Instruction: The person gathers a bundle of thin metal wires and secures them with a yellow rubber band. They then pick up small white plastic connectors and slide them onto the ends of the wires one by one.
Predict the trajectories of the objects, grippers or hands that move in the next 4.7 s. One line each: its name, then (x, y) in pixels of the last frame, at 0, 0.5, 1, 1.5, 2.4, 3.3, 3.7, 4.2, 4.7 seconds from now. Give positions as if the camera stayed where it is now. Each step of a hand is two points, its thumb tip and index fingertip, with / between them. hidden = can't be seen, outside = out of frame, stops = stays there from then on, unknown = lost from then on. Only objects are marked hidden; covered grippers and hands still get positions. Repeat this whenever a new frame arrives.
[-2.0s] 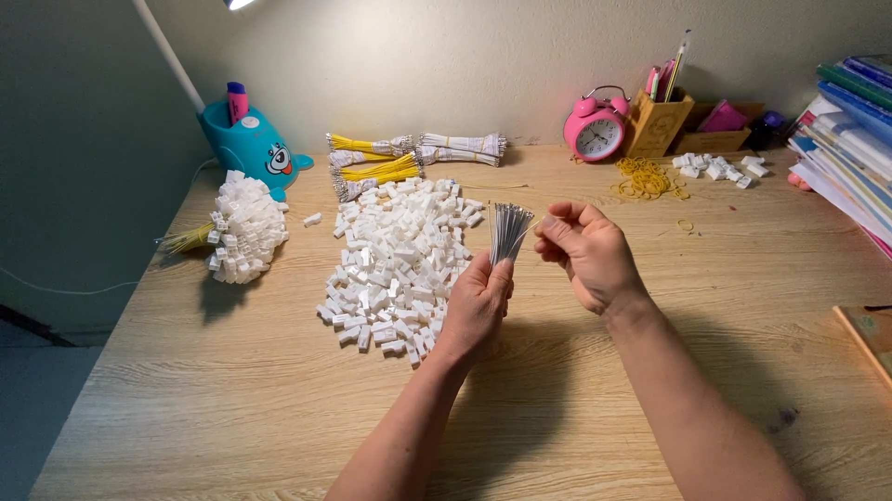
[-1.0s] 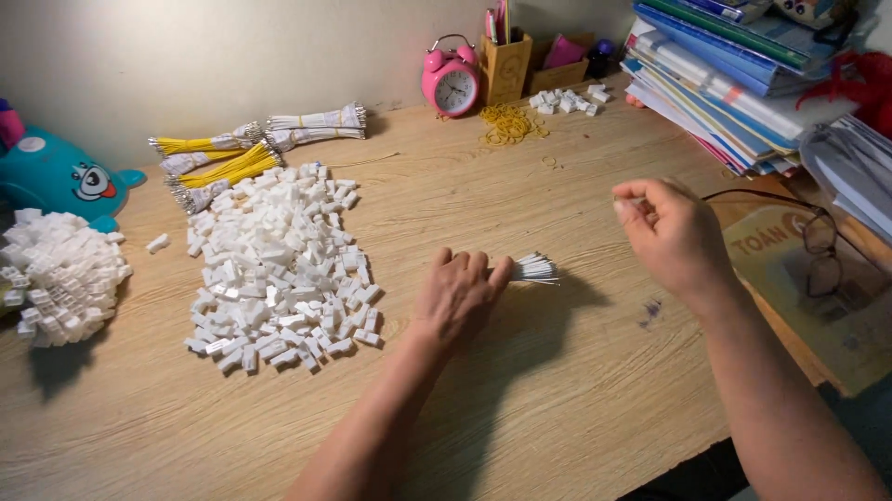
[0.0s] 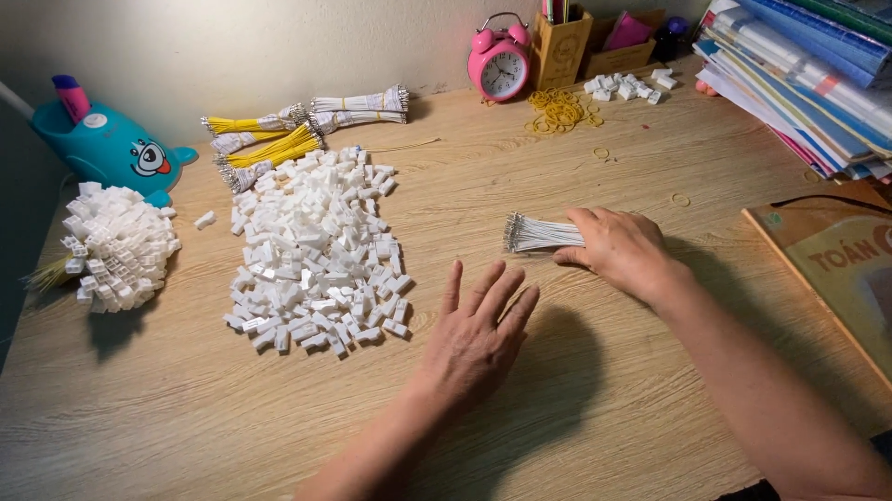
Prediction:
large bundle of white wires: (560, 235) (558, 240) (564, 251) (566, 254) (580, 257) (592, 253) (594, 246) stops
small bunch of white wires: hidden hidden hidden hidden (570, 195) (719, 87) (609, 154) (482, 240) (417, 240)
left hand: (517, 333)/(535, 287) (504, 302)/(514, 287) (541, 279)/(545, 256) (542, 277)/(551, 252) (539, 265)/(552, 254) (578, 250)/(583, 243) (514, 283)/(533, 263) (390, 316)/(391, 283) (411, 215)/(419, 198)
right hand: (553, 256)/(566, 220) (555, 228)/(557, 215) (555, 241)/(560, 240) (557, 231)/(566, 240) (568, 195)/(567, 212) (701, 106)/(666, 103) (579, 186)/(568, 177) (472, 244)/(461, 248) (421, 263)/(426, 284)

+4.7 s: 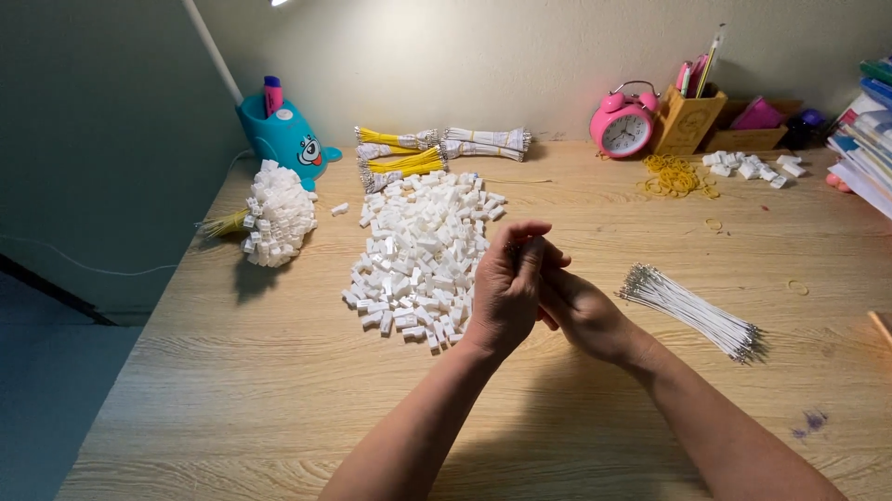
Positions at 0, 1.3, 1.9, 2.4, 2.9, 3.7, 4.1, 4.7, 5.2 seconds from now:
small bunch of white wires: (532, 262) (565, 228) (566, 230) (554, 244) (555, 236) (556, 244) (553, 239) (545, 255) (545, 244)
pile of white plastic connectors: (421, 257) (386, 264) (384, 259) (363, 267) stops
left hand: (536, 238)/(547, 224) (442, 217)/(439, 218) (496, 286)/(487, 256) (476, 236)/(476, 218) (469, 185)/(466, 174) (447, 213)/(449, 205) (469, 193)/(471, 199) (499, 321)/(511, 295) (461, 336)/(468, 333)
right hand: (528, 284)/(527, 304) (565, 215)/(548, 217) (565, 213)/(547, 218) (549, 226)/(535, 233) (550, 222)/(535, 227) (550, 226)/(534, 232) (545, 225)/(533, 229) (530, 252)/(521, 251) (530, 242)/(519, 246)

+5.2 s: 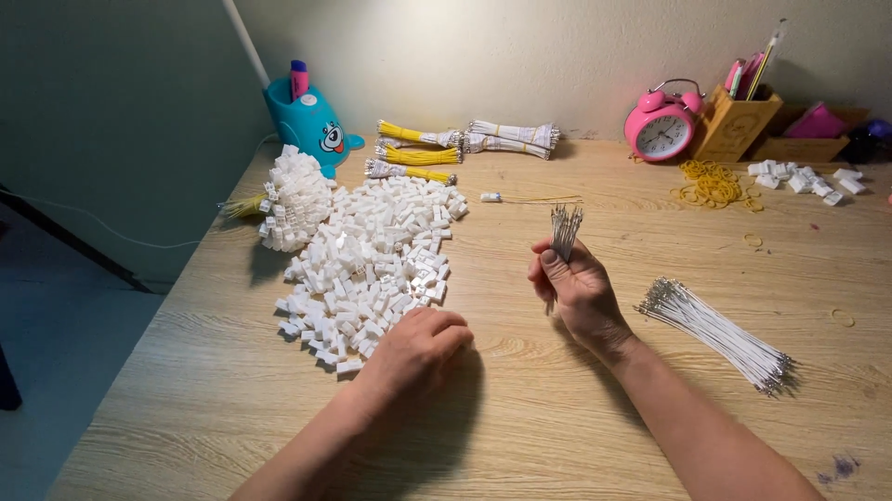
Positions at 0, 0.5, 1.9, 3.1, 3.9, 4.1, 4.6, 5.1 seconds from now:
small bunch of white wires: (562, 250) (570, 243) (563, 244) (576, 232) (576, 236) (576, 237) (572, 242) (562, 245)
white plastic connector: hidden (527, 228) (526, 241) (520, 232) (519, 239) (520, 242) (525, 248) (527, 250)
left hand: (466, 340)/(473, 337) (525, 221)/(537, 215) (524, 233)/(525, 236) (521, 232)/(526, 225) (508, 229)/(526, 235) (509, 229)/(526, 237) (517, 230)/(524, 238) (522, 233)/(527, 241)
right hand: (546, 247)/(533, 250) (554, 233)/(547, 247) (540, 242)/(546, 252) (554, 234)/(560, 247) (552, 247)/(560, 255) (553, 250)/(561, 255) (550, 252)/(556, 256) (551, 256)/(554, 260)

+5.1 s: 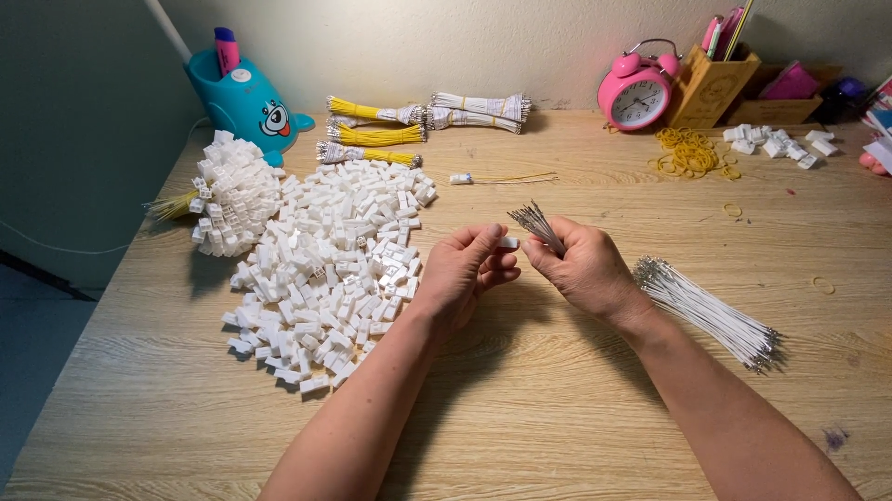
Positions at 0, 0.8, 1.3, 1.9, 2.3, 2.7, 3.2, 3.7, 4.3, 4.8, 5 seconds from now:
small bunch of white wires: (545, 234) (580, 211) (586, 226) (580, 226) (546, 236) (532, 240) (530, 241) (528, 242) (531, 245) (555, 231) (571, 225)
white plastic connector: (507, 242) (497, 234) (472, 221) stops
left hand: (500, 223)/(506, 231) (490, 215)/(492, 224) (461, 195)/(459, 182) (413, 187)/(416, 183) (506, 224)/(511, 213) (505, 228)/(503, 225) (505, 237)/(507, 240) (503, 237)/(508, 245) (506, 235)/(506, 242) (505, 233)/(508, 230) (491, 227)/(497, 221)
right hand: (533, 247)/(536, 251) (557, 207)/(553, 228) (577, 208)/(555, 214) (570, 210)/(547, 211) (530, 225)/(527, 250) (518, 238)/(521, 262) (518, 243)/(521, 264) (518, 244)/(522, 271) (524, 240)/(516, 263) (529, 236)/(535, 247) (537, 236)/(545, 239)

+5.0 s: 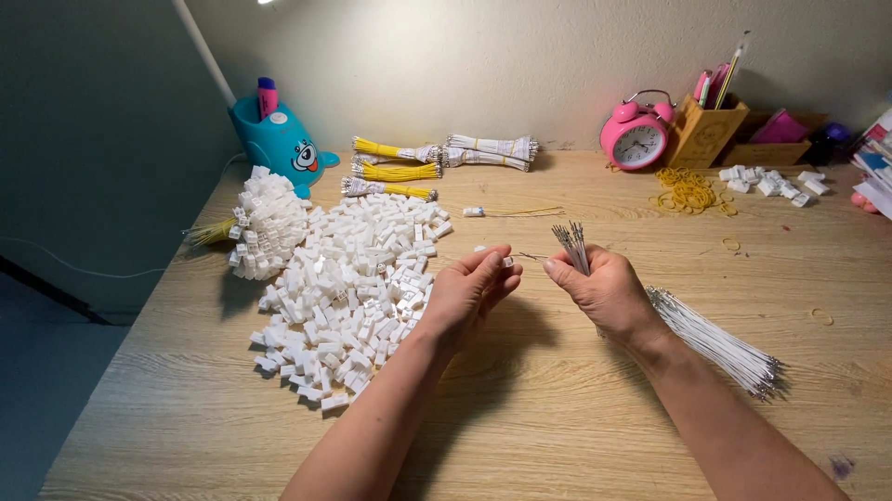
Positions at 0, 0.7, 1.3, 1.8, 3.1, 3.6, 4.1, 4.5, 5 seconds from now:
small bunch of white wires: (577, 253) (575, 258) (574, 257) (575, 257) (560, 266) (579, 248) (657, 211) (591, 240) (566, 264)
white plastic connector: (507, 262) (515, 263) (511, 265) (513, 268) (522, 277) (512, 272) (501, 273) stops
left hand: (503, 255)/(508, 250) (506, 262)/(512, 252) (500, 266)/(509, 254) (500, 268)/(511, 256) (513, 273)/(520, 264) (502, 269)/(508, 259) (492, 258)/(496, 241) (445, 226)/(446, 229) (506, 258)/(514, 247)
right hand: (546, 264)/(553, 266) (550, 274)/(553, 273) (554, 276)/(562, 284) (558, 276)/(566, 285) (544, 283)/(549, 289) (563, 247)/(562, 268) (636, 205)/(632, 227) (579, 235)/(570, 254) (549, 254)/(552, 281)

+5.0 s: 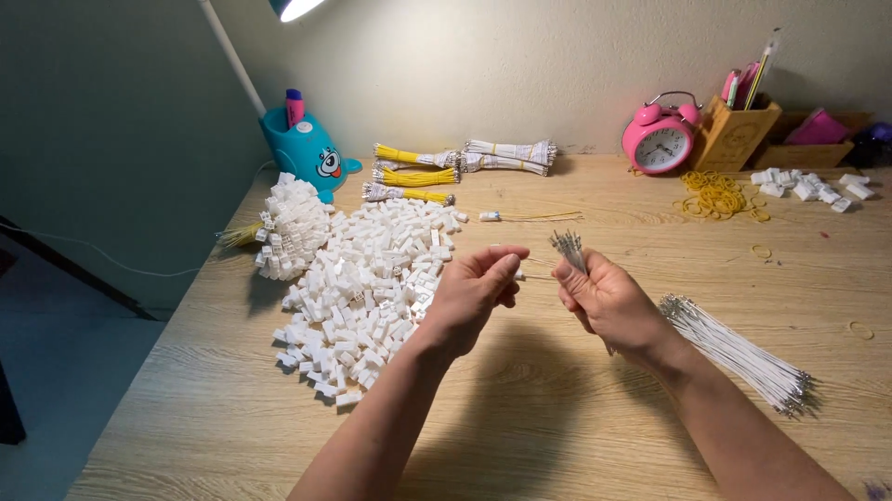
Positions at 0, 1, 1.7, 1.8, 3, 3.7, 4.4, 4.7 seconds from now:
left hand: (517, 261)/(526, 249) (517, 263)/(522, 263) (507, 258)/(515, 259) stops
right hand: (559, 257)/(562, 284) (554, 270)/(560, 272) (547, 280)/(551, 276) (548, 280)/(552, 276) (550, 279)/(558, 287) (557, 273)/(570, 288) (552, 280)/(568, 295) (547, 285)/(564, 297)

